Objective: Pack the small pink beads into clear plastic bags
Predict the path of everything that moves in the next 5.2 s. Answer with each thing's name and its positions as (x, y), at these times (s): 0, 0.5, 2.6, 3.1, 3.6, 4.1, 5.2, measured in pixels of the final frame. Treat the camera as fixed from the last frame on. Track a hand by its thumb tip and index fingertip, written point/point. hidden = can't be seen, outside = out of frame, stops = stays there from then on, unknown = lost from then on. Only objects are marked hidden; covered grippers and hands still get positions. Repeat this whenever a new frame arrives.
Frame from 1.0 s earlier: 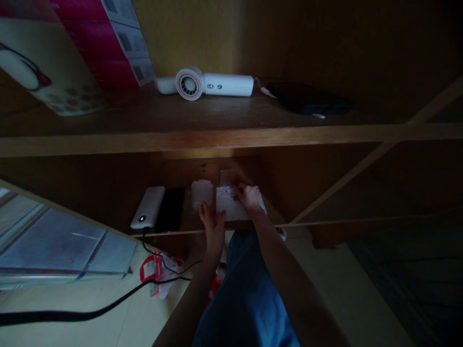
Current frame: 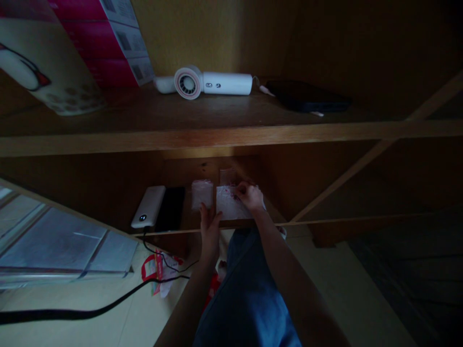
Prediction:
small clear plastic zip bag: (203, 194) (203, 194) (234, 185) stops
left hand: (218, 213)/(202, 202) (228, 201)/(231, 193) (233, 186)/(228, 182) (221, 185)/(213, 178) (238, 189)/(238, 189) (236, 193)/(237, 194) (236, 198)/(238, 197)
right hand: (236, 191)/(238, 190) (237, 190)/(237, 188) (249, 185)/(247, 180) (247, 187)/(244, 189) (237, 194)/(237, 194) (239, 195)/(239, 198) (237, 193)/(232, 190)

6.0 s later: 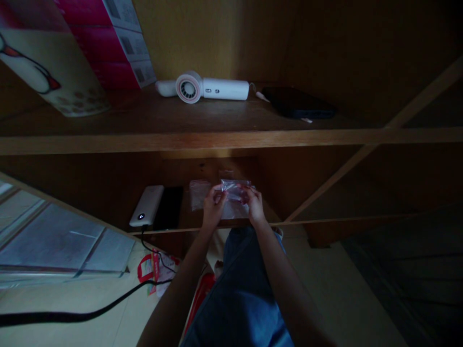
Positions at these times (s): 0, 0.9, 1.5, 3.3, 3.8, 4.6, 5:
small clear plastic zip bag: (234, 190) (242, 186) (237, 190) (200, 190) stops
left hand: (227, 192)/(224, 186) (240, 200)/(236, 187) (235, 197)/(235, 186) (219, 209)/(210, 194) (218, 209)/(208, 195) (217, 209)/(208, 195) (222, 213)/(213, 197)

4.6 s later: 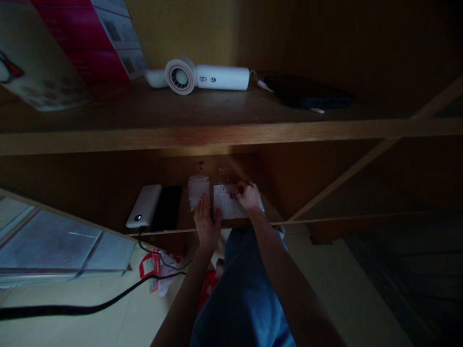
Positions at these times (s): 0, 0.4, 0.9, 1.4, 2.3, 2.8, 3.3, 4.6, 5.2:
small clear plastic zip bag: (199, 189) (202, 190) (209, 190) (200, 190) hidden hidden hidden hidden hidden
small clear plastic zip bag: (225, 175) (225, 175) (225, 175) (225, 175) (225, 175) (225, 175) (222, 175) (212, 187) (224, 187)
left hand: (217, 209)/(207, 195) (222, 213)/(212, 197) (220, 222)/(217, 211) (194, 202)/(192, 194) (207, 193)/(206, 183) (209, 194)/(206, 182) (212, 196)/(204, 182) (208, 184)/(209, 182) (227, 189)/(224, 190)
right hand: (236, 188)/(236, 190) (229, 188)/(227, 187) (220, 191)/(221, 186) (209, 195)/(206, 188) (211, 195)/(206, 185) (229, 183)/(228, 180) (231, 181)/(229, 182) (231, 193)/(224, 192) (228, 190)/(225, 191)

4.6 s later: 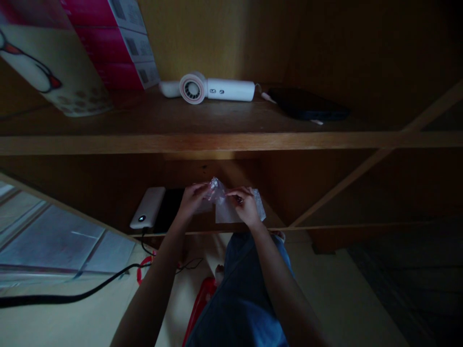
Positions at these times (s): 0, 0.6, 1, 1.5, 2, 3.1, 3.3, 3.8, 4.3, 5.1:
small clear plastic zip bag: (216, 190) (228, 191) (227, 189) (229, 192) (232, 189) (234, 197) (236, 200) (228, 197) (225, 202) (235, 191)
left hand: (212, 187)/(213, 186) (230, 193)/(227, 193) (229, 193)/(228, 193) (230, 196)/(230, 197) (228, 198)/(231, 198) (222, 203)/(222, 200) (217, 201)/(215, 195) (215, 199)/(212, 196) (215, 199)/(214, 195) (225, 205)/(228, 195)
right hand: (233, 197)/(226, 196) (231, 194)/(228, 195) (229, 195)/(228, 195) (232, 198)/(229, 199) (233, 196)/(232, 199) (241, 199)/(238, 198) (242, 198)/(240, 200) (244, 193)/(244, 193) (234, 194)/(227, 199) (245, 188)/(236, 190)

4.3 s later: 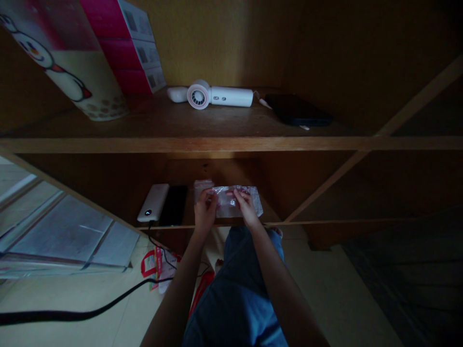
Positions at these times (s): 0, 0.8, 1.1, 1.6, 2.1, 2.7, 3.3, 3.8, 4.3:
small clear plastic zip bag: (225, 198) (234, 187) (235, 187) (230, 190) (229, 190) (224, 190) (214, 185) (205, 190) (204, 191)
left hand: (216, 194)/(215, 191) (225, 200)/(228, 191) (226, 200)/(228, 191) (224, 193)/(226, 186) (221, 188)/(223, 182) (208, 176)/(211, 175) (205, 188)/(202, 183) (199, 196)/(200, 190) (201, 199)/(203, 195)
right hand: (234, 190)/(227, 195) (244, 185)/(236, 187) (244, 185)/(237, 190) (239, 187)/(238, 195) (238, 187)/(238, 195) (236, 187)/(238, 196) (244, 180)/(242, 191) (238, 186)/(236, 191) (237, 188)/(237, 191)

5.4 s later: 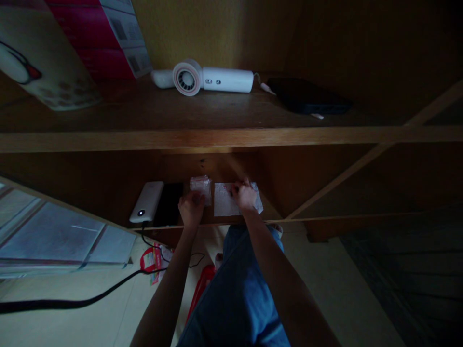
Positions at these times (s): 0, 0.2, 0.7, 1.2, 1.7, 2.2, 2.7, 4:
left hand: (201, 196)/(200, 195) (201, 196)/(200, 194) (201, 197)/(200, 194) (230, 218)/(225, 199) (225, 205)/(220, 194) (218, 205)/(215, 191) (217, 210)/(210, 194) (207, 200)/(206, 188)
right hand: (235, 187)/(234, 188) (234, 186)/(234, 188) (237, 185)/(234, 181) (239, 184)/(237, 180) (228, 169)/(229, 170) (233, 178)/(235, 179) (236, 184)/(234, 185) (239, 180)/(234, 176)

